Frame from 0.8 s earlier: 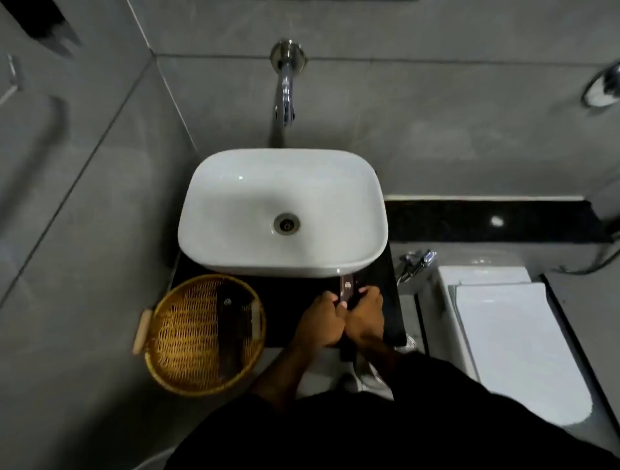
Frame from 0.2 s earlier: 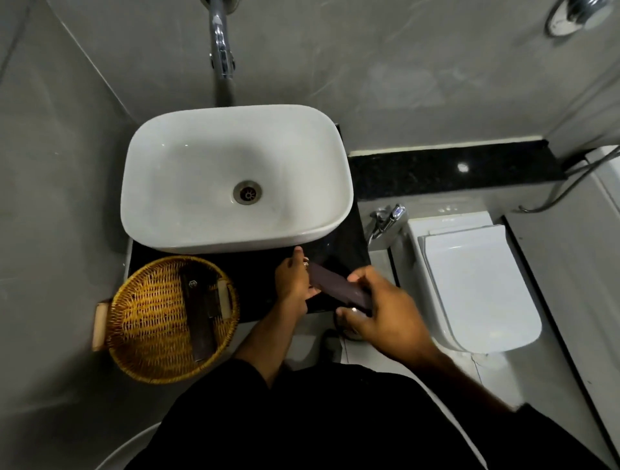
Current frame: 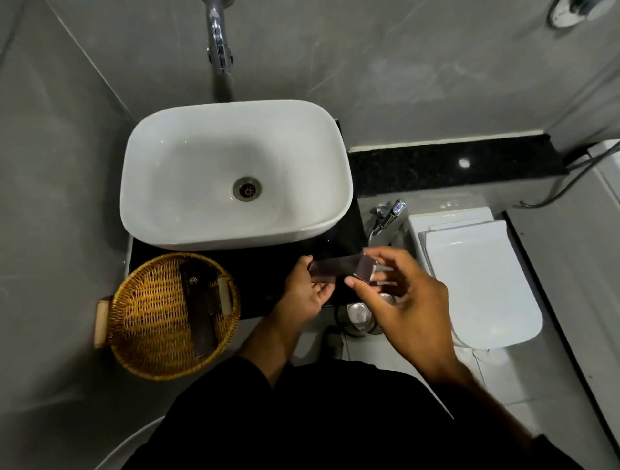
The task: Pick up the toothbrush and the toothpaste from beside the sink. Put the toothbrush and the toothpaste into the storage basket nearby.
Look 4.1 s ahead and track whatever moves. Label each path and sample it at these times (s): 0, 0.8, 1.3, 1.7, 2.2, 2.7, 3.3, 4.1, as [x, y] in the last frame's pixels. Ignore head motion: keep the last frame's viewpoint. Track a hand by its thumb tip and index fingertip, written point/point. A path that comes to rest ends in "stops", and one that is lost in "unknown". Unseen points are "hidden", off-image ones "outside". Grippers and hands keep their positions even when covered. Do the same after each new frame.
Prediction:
long dark brown cardboard box: [341, 268] [418, 231] [476, 287] [422, 306] [365, 310] stops
white toothbrush: hidden [341, 271] [369, 257] [381, 280] [370, 323] [304, 297] [221, 311] [166, 315]
small toothpaste tube with red cap: hidden [328, 280] [358, 267] [363, 279] [350, 300] [306, 331] [170, 323] [149, 309]
left hand: [313, 255]/[322, 263] [334, 264]/[336, 273] [372, 244]/[366, 255] [380, 249]/[375, 259] [367, 261]/[363, 273] [299, 259]/[295, 265] [163, 311]/[160, 297] [145, 303]/[152, 298]
right hand: [350, 281]/[365, 253] [527, 206]/[537, 165] [457, 314]/[438, 278] [407, 305]/[419, 304] [399, 303]/[389, 313] [307, 298]/[303, 312] [227, 310]/[204, 322] [170, 307]/[171, 309]

